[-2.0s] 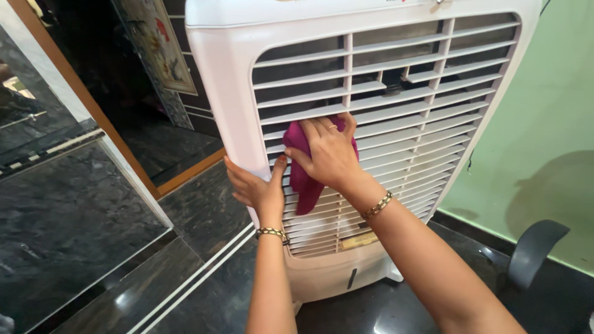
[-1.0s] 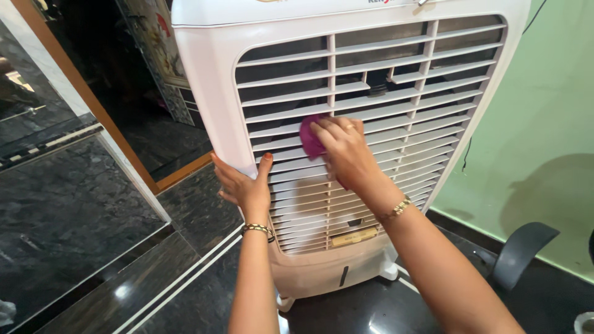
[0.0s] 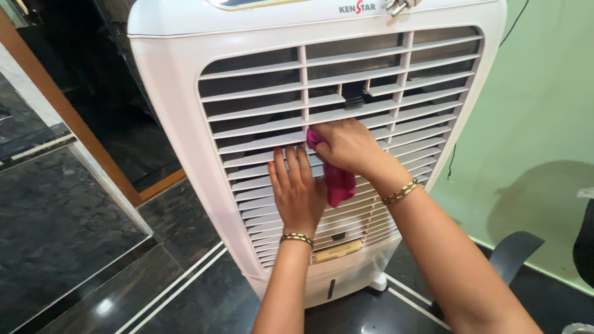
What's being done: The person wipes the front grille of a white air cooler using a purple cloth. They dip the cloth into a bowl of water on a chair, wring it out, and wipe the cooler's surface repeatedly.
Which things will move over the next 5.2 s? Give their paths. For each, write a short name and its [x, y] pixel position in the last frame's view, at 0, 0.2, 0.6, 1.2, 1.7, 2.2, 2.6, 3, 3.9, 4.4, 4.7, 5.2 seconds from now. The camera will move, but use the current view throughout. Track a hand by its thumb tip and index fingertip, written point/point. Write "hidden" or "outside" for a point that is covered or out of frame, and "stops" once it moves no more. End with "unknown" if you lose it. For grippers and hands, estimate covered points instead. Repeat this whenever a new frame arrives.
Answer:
purple cloth: [335, 169] [341, 164] [360, 155] [357, 155] [377, 157] [350, 152] [340, 166] [333, 163] [364, 150] [369, 149] [392, 152] [406, 145]
left hand: [314, 178]/[299, 146] [313, 180]/[299, 148] [310, 178]/[298, 146] [312, 181]/[301, 148] [314, 182]/[302, 148] [318, 186]/[296, 148] [333, 183]/[300, 149] [332, 184]/[298, 150] [314, 187]/[302, 148] [313, 188]/[303, 149] [317, 189]/[298, 151] [371, 182]/[360, 142]
right hand: [320, 145]/[317, 132] [338, 142]/[339, 131] [344, 136]/[352, 121] [341, 137]/[349, 130] [366, 129]/[372, 127] [349, 150]/[337, 123] [317, 149]/[320, 126] [323, 147]/[312, 122] [358, 137]/[354, 116] [370, 127]/[371, 118] [400, 141]/[394, 124] [404, 134]/[409, 114]

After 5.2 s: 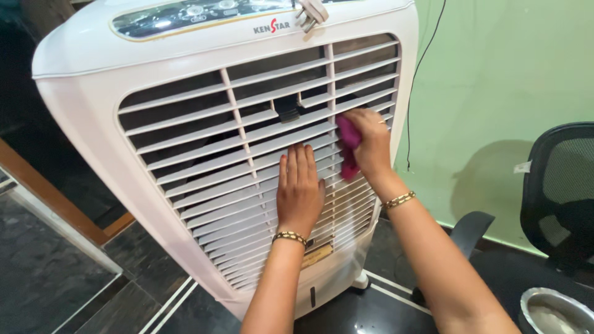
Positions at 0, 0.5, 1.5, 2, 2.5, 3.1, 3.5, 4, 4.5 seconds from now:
purple cloth: [350, 144] [348, 145] [355, 135] [351, 123] [350, 147] [360, 132] [387, 152] [358, 136] [362, 143]
right hand: [346, 134]/[347, 115] [343, 125]/[358, 112] [365, 127]/[357, 115] [342, 138]/[342, 113] [341, 129]/[338, 117] [357, 125]/[354, 112] [403, 142]/[392, 126] [347, 138]/[343, 111] [354, 134]/[358, 113]

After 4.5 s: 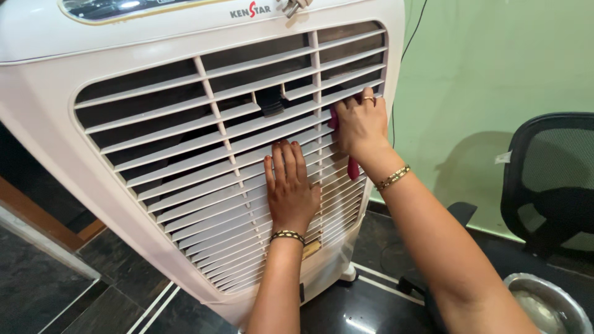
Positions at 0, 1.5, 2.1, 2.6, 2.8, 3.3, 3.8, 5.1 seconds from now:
purple cloth: [348, 139] [374, 101] [388, 137] [368, 127] [360, 131] [353, 144] [352, 127] [345, 138]
right hand: [339, 130]/[344, 108] [382, 103]/[380, 91] [401, 115]/[393, 104] [378, 123]/[373, 102] [361, 125]/[356, 114] [359, 134]/[351, 113] [328, 133]/[324, 124] [345, 142]/[342, 143]

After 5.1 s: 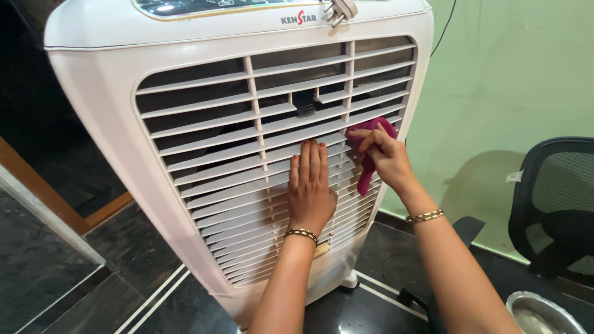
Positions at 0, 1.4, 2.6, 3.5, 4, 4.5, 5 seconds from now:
purple cloth: [369, 146] [289, 171] [262, 172] [223, 181] [205, 176] [246, 172] [291, 199]
left hand: [327, 187]/[320, 144] [281, 205]/[257, 168] [223, 219]/[208, 183] [220, 216]/[195, 189] [226, 209]/[204, 189] [225, 218]/[204, 192] [229, 224]/[198, 193]
right hand: [369, 150]/[366, 150] [282, 152]/[288, 143] [258, 161]/[257, 158] [225, 169]/[227, 161] [209, 179]/[197, 169] [239, 169]/[239, 161] [298, 177]/[292, 170]

